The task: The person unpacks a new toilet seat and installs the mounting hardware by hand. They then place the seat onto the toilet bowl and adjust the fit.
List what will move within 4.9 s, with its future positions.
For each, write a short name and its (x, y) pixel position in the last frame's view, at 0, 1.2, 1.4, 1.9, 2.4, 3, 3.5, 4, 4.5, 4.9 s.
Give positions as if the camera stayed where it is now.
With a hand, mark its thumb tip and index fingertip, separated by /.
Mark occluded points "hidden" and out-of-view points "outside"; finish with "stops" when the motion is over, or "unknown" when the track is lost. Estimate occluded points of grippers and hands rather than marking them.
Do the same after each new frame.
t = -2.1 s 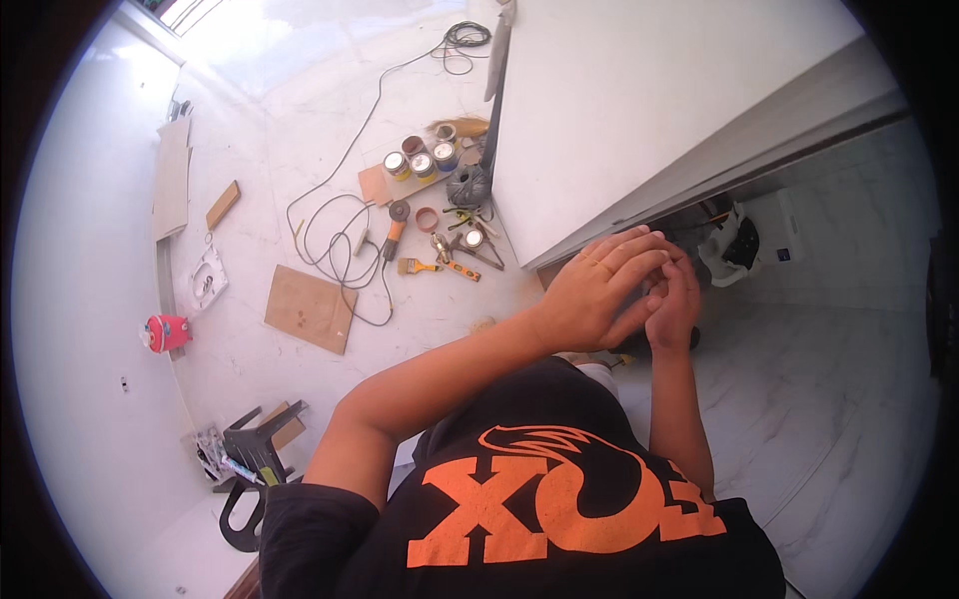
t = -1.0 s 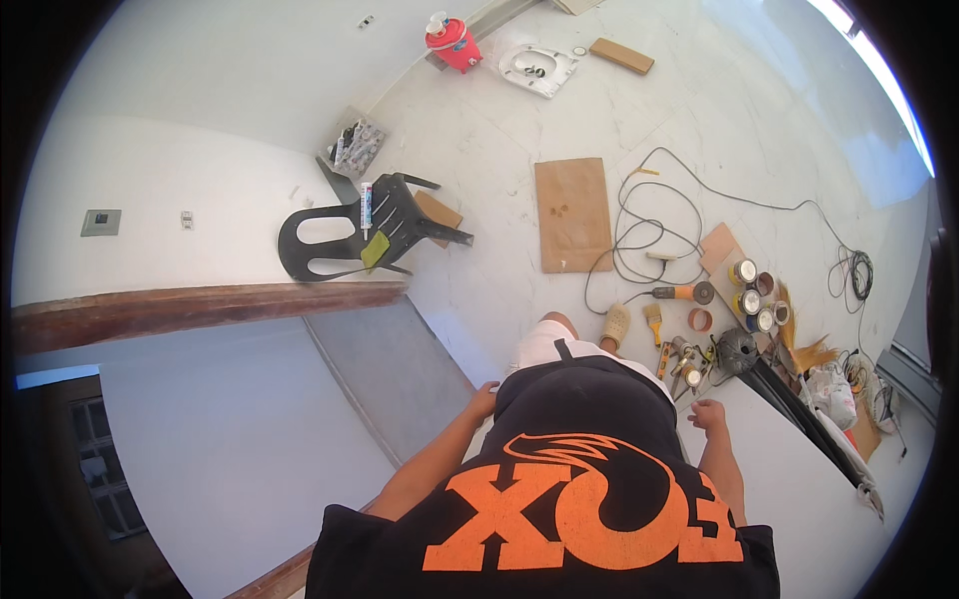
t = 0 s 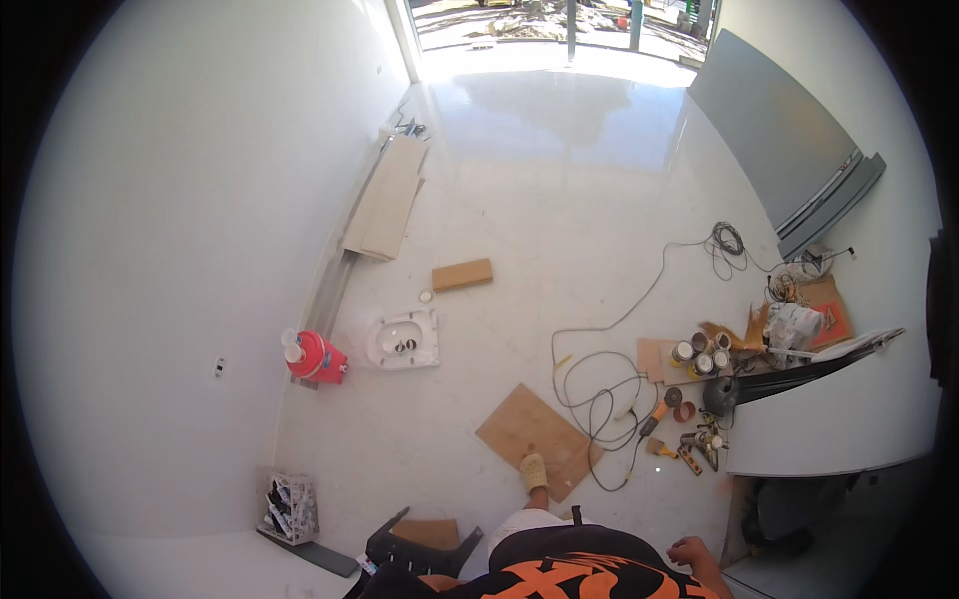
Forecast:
white toilet seat with mounting hardware: (403, 340) (403, 340) (403, 340) (403, 360) (412, 355) (500, 412) (549, 445) (545, 449) (532, 463) (515, 482)
translucent white plastic wrap: (375, 335) (375, 335) (375, 335) (375, 335) (375, 335) (417, 373) (476, 433) (480, 442) stops
left hand: (489, 514)/(487, 520) (353, 492)/(344, 496) (379, 408)/(376, 416) (390, 380)/(384, 378) (398, 393)/(392, 386) (456, 421)/(453, 421) (520, 513)/(522, 501) (451, 470)/(444, 463) (460, 473)/(460, 462) (443, 469)/(441, 461)
right hand: (665, 552)/(670, 552) (481, 508)/(490, 504) (428, 427)/(427, 414) (417, 374)/(411, 357) (430, 387)/(420, 369) (510, 475)/(506, 446) (543, 506)/(547, 479) (537, 506)/(541, 479) (523, 517)/(526, 492) (507, 529)/(512, 505)

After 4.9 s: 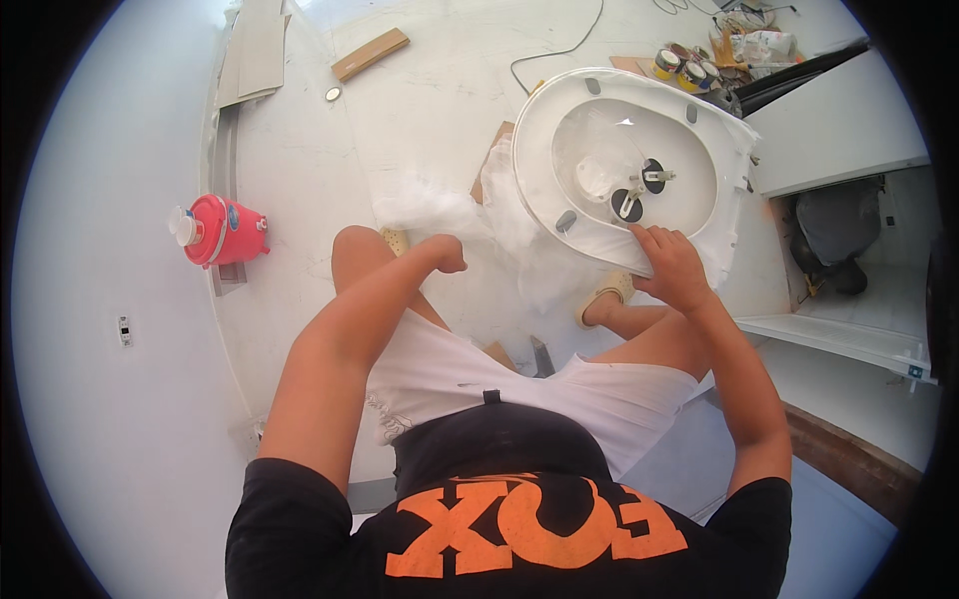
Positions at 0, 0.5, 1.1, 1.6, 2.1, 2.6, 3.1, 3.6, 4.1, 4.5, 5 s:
white toilet seat with mounting hardware: (632, 165) (615, 176) (608, 180) (605, 179) (613, 165) (622, 173) (603, 179) (521, 175) (512, 182) (518, 176) (518, 176)
translucent white plastic wrap: (487, 222) (487, 222) (487, 222) (490, 250) (499, 186) (497, 139) (491, 119) stops
left hand: (462, 269)/(451, 262) (493, 298)/(478, 292) (510, 275)/(501, 244) (462, 310)/(456, 312) (535, 153)/(529, 151) (440, 146)/(435, 150) (540, 289)/(529, 288) (553, 256)/(540, 252) (541, 236)/(528, 217) (457, 121)/(540, 132) (495, 199)/(537, 209)
right hand: (638, 281)/(632, 226) (623, 274)/(620, 222) (625, 270)/(623, 226) (625, 265)/(620, 219) (620, 253)/(625, 208) (620, 256)/(628, 211) (611, 263)/(610, 217) (519, 235)/(515, 202) (515, 232)/(511, 217) (614, 175)/(595, 171) (560, 255)/(551, 243)

